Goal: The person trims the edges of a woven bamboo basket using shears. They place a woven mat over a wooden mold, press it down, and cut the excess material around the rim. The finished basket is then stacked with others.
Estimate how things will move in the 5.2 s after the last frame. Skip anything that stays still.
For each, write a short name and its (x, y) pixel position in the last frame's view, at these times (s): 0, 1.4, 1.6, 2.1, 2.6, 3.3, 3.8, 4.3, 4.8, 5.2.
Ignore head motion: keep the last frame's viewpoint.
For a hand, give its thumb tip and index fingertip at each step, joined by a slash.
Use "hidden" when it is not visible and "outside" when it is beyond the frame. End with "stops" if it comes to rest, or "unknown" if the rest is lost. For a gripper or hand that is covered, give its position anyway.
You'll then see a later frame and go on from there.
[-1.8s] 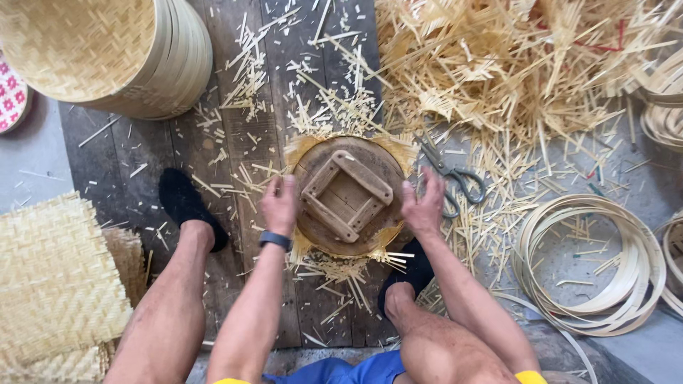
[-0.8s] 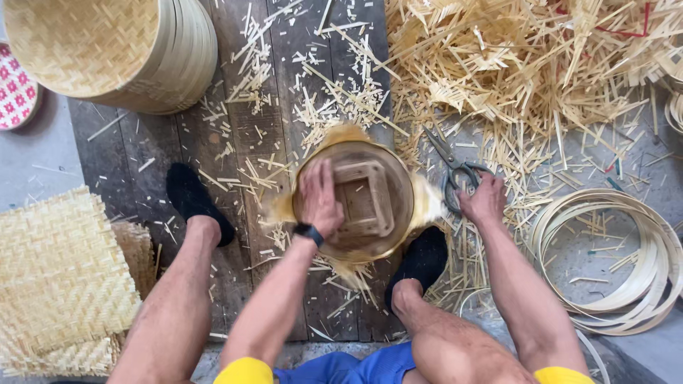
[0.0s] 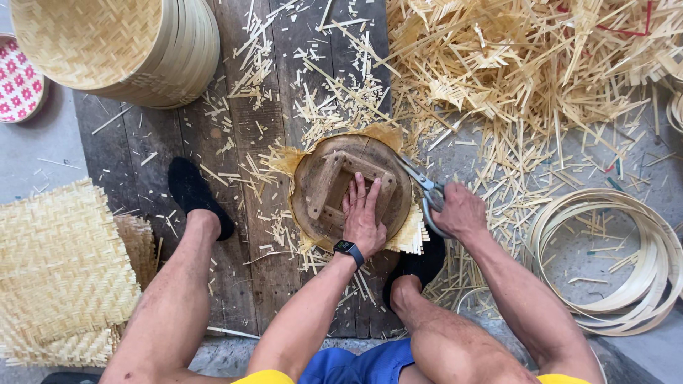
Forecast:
round wooden mold: (351, 192) (345, 195) (347, 198) (343, 196) (343, 199) (343, 197) (340, 201) stops
large metal shears: (426, 189) (416, 168) (425, 174) (428, 175) (420, 172) (394, 160) (401, 163) (394, 159) (391, 160) (409, 167)
round woven bamboo basket: (351, 193) (345, 196) (347, 198) (343, 197) (343, 199) (343, 197) (340, 201) stops
left hand: (377, 224)/(376, 179) (342, 241)/(370, 209) (380, 225)/(354, 188) (372, 241)/(361, 192) (355, 250)/(365, 203) (380, 205)/(341, 171) (374, 219)/(346, 177) (371, 225)/(350, 179) (360, 234)/(354, 186) (349, 241)/(359, 195)
right hand: (431, 200)/(449, 197) (428, 177)/(438, 165) (435, 182)/(446, 171) (436, 181)/(447, 174) (426, 183)/(443, 169) (410, 173)/(421, 162) (421, 176)/(428, 160) (422, 162)/(424, 151) (413, 164)/(421, 156) (418, 166)/(429, 158)

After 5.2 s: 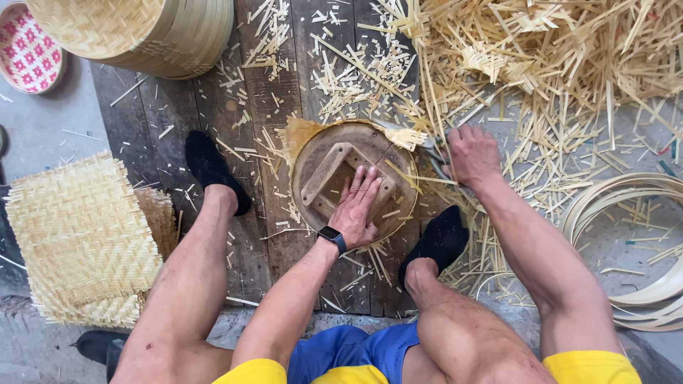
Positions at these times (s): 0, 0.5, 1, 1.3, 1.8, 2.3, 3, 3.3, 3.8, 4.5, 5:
round wooden mold: (353, 182) (355, 182) (358, 182) (360, 183) (361, 182) (360, 186) (366, 184) (372, 188) (372, 183) (362, 185) (366, 181)
large metal shears: (433, 149) (440, 160) (445, 158) (441, 154) (446, 156) (430, 149) (505, 115) (534, 138) stops
round woven bamboo basket: (353, 182) (355, 182) (358, 182) (360, 183) (361, 182) (360, 186) (366, 184) (372, 188) (373, 183) (362, 185) (365, 181)
left hand: (366, 224)/(378, 177) (390, 191)/(352, 168) (393, 205)/(364, 163) (391, 212)/(372, 167) (375, 225)/(379, 177) (358, 226)/(383, 188) (357, 230)/(383, 194) (378, 137)/(374, 139) (394, 129)/(388, 122) (311, 156)/(306, 154) (310, 195)/(311, 202)
right hand: (443, 148)/(455, 139) (439, 164)/(464, 144) (447, 153)/(464, 147) (452, 147)/(463, 147) (454, 153)/(466, 150) (456, 151)/(469, 150) (491, 111)/(505, 120) (498, 167)/(517, 161) (419, 184)/(424, 185) (412, 200)/(423, 191) (416, 197)/(424, 190)

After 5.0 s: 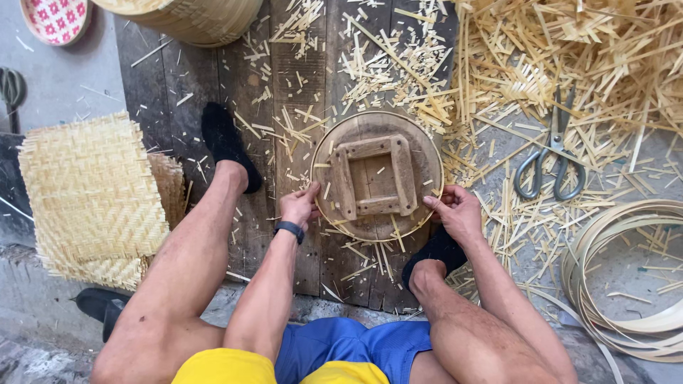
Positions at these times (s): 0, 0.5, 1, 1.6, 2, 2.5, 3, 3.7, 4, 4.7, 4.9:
round wooden mold: (377, 176) (383, 153) (371, 156) (441, 187) (424, 169) (381, 154) stops
round woven bamboo basket: (377, 176) (383, 153) (371, 159) (378, 125) (329, 120) (370, 142) (320, 19) outside outside outside outside
square woven bamboo mat: (92, 192) (92, 192) (92, 192) (92, 192) (92, 192) (92, 192) (92, 192) (92, 192) (92, 192) (59, 178) (101, 116)
left hand: (316, 184)/(317, 191) (348, 209)/(347, 211) (336, 196)/(325, 199) (328, 160)/(325, 136) (233, 86)/(252, 106) (386, 157)/(366, 126) (290, 116)/(307, 104) outside (176, 38)/outside (97, 189)/(104, 198) (98, 206)/(98, 211)
right hand: (428, 198)/(436, 192) (435, 192)/(441, 193) (419, 180)/(434, 160) (510, 177)/(469, 146) (455, 162)/(426, 155) (455, 206)/(449, 201) (454, 206)/(450, 204) (455, 202)/(453, 199) (454, 202)/(453, 200) (461, 203)/(461, 200) (460, 198)/(460, 195)

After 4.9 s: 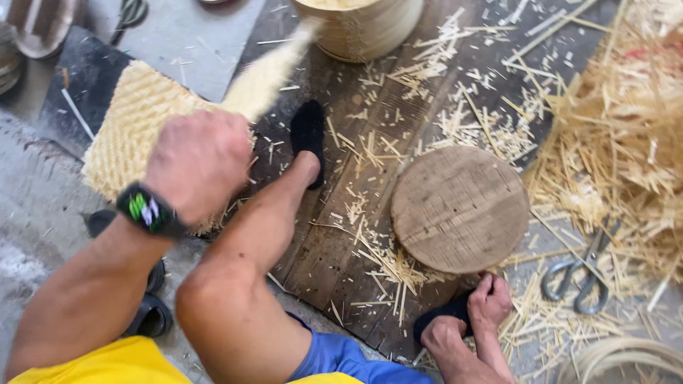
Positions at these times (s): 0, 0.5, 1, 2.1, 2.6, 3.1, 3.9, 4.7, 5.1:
square woven bamboo mat: (261, 80) (449, 225) (451, 231) (440, 218) (441, 212) (486, 254) (432, 198) (468, 223) (468, 223)
thin bamboo hoop: hidden hidden hidden hidden hidden hidden hidden (678, 328) (584, 227)
stack of woven baskets: (361, 27) (361, 27) outside (407, 37) stops
left hand: (235, 148)/(228, 153) (405, 263)/(413, 245) (295, 46)/(307, 61) (387, 196)/(383, 188) (388, 194)/(381, 186) (459, 286)/(457, 283) (392, 195)/(376, 171) (530, 191)/(532, 151) (462, 136)/(483, 151)
right hand: (487, 276)/(486, 274) (502, 259)/(504, 253) (525, 295)/(514, 290) (492, 257)/(499, 253) (464, 252)/(501, 233) (438, 257)/(456, 232) (583, 339)/(622, 351) outside outside

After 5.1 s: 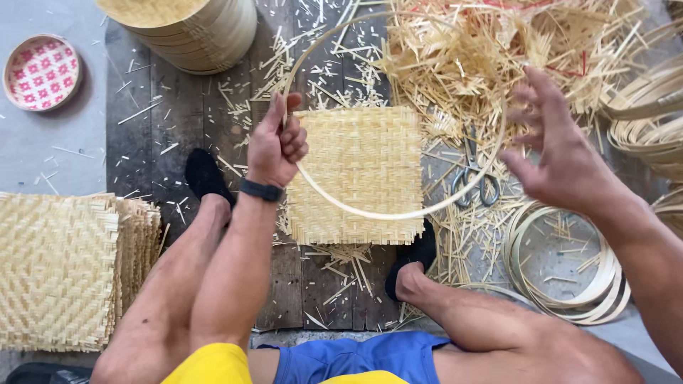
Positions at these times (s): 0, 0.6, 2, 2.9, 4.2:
thin bamboo hoop: (395, 115) (372, 164) (342, 129) (347, 160) (346, 164)
left hand: (275, 95)/(302, 100) (267, 112)/(272, 137) (250, 133)/(268, 141) (292, 170)/(285, 165) (293, 169)/(288, 166)
right hand: (498, 147)/(515, 78) (441, 111)/(421, 106) (430, 124)/(417, 124) (405, 162)/(407, 158) (404, 165)/(407, 161)

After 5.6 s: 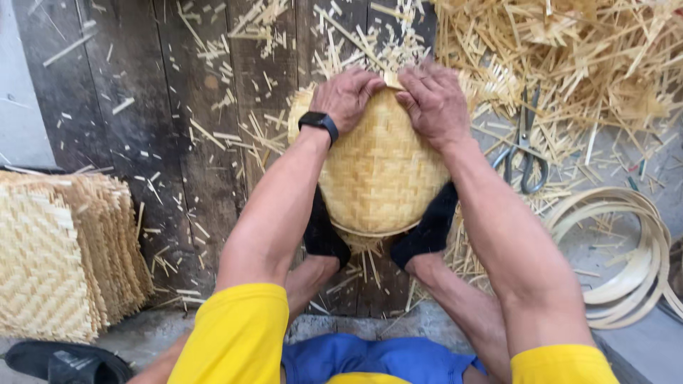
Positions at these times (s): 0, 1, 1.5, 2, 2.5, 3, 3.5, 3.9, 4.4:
square woven bamboo mat: (379, 160) (378, 165) (375, 172) (375, 175) (389, 190) (394, 158) (374, 181) stops
thin bamboo hoop: (379, 158) (378, 166) (379, 169) (375, 178) (389, 192) (394, 152) (375, 181) stops
left hand: (383, 81)/(378, 80) (379, 82)/(367, 96) (314, 121)/(316, 144) (303, 127)/(300, 130) (295, 158)/(295, 166) (256, 151)/(277, 134) (316, 164)/(296, 148) (297, 166)/(289, 169) (319, 160)/(267, 113)
right hand: (396, 100)/(403, 79) (444, 92)/(434, 109) (335, 95)/(369, 111) (448, 139)/(457, 126) (485, 216)/(489, 203) (518, 162)/(471, 159) (441, 171)/(442, 155) (384, 176)/(412, 139) (384, 167)/(401, 131)

